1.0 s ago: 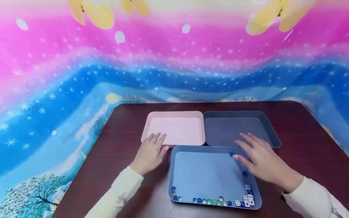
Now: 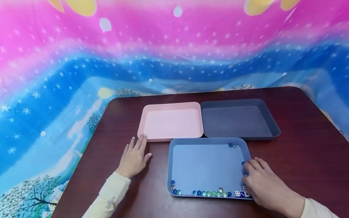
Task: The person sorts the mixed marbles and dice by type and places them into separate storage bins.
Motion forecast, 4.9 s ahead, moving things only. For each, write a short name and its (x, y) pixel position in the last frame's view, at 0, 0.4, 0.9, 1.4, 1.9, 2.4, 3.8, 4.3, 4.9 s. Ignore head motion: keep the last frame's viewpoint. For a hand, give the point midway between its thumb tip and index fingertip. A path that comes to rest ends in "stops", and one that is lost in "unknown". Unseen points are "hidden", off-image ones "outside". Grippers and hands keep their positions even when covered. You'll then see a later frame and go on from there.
right hand: (249, 188) (247, 187) (244, 188) (241, 188) (232, 152) (213, 128) (215, 129) (242, 166) (247, 173)

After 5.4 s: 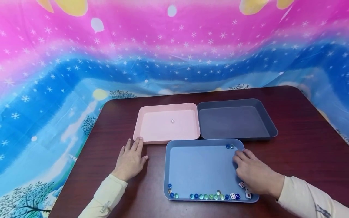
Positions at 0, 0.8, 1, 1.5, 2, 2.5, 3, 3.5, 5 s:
right hand: (245, 177) (210, 130) (198, 123) (182, 118) (188, 121) (221, 138) (243, 184) (241, 186) (189, 120)

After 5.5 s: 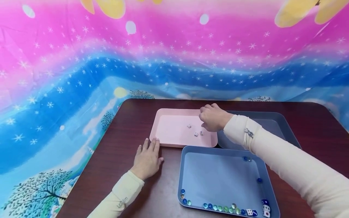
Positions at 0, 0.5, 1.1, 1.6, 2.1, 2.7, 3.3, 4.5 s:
right hand: (205, 125) (216, 130) (255, 168) (269, 198) (267, 196) (267, 183) (224, 136) (219, 133)

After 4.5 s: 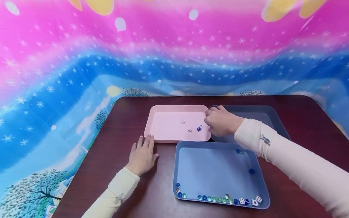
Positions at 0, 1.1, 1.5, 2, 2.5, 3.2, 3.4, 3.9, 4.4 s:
right hand: (211, 128) (262, 196) (259, 196) (256, 190) (244, 154) (203, 120) (200, 119) (207, 121) (226, 143)

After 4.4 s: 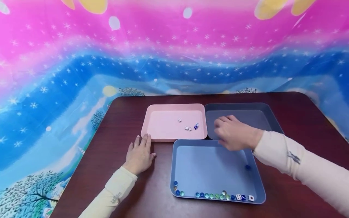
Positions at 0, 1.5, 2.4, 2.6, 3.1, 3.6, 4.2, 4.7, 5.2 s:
blue die: (243, 197) (243, 197) (243, 197) (243, 197) (243, 197) (243, 197) (243, 197) (241, 187) (239, 176)
right hand: (222, 140) (251, 185) (206, 123) (200, 122) (204, 120) (217, 140) (244, 193) (244, 189) (244, 186)

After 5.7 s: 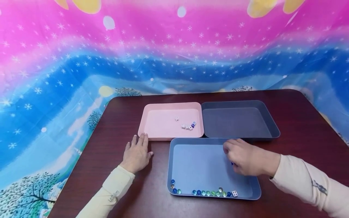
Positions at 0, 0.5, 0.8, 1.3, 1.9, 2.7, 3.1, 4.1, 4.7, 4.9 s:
blue die: (233, 163) (209, 128) (196, 120) (196, 136) stops
white die: (234, 194) (234, 194) (234, 194) (234, 194) (234, 194) (234, 194) (234, 194) (233, 178) (201, 125) (193, 120)
right hand: (237, 164) (214, 131) (199, 122) (197, 121) (206, 133) (238, 191) (238, 194) (237, 180) (206, 128) (196, 123)

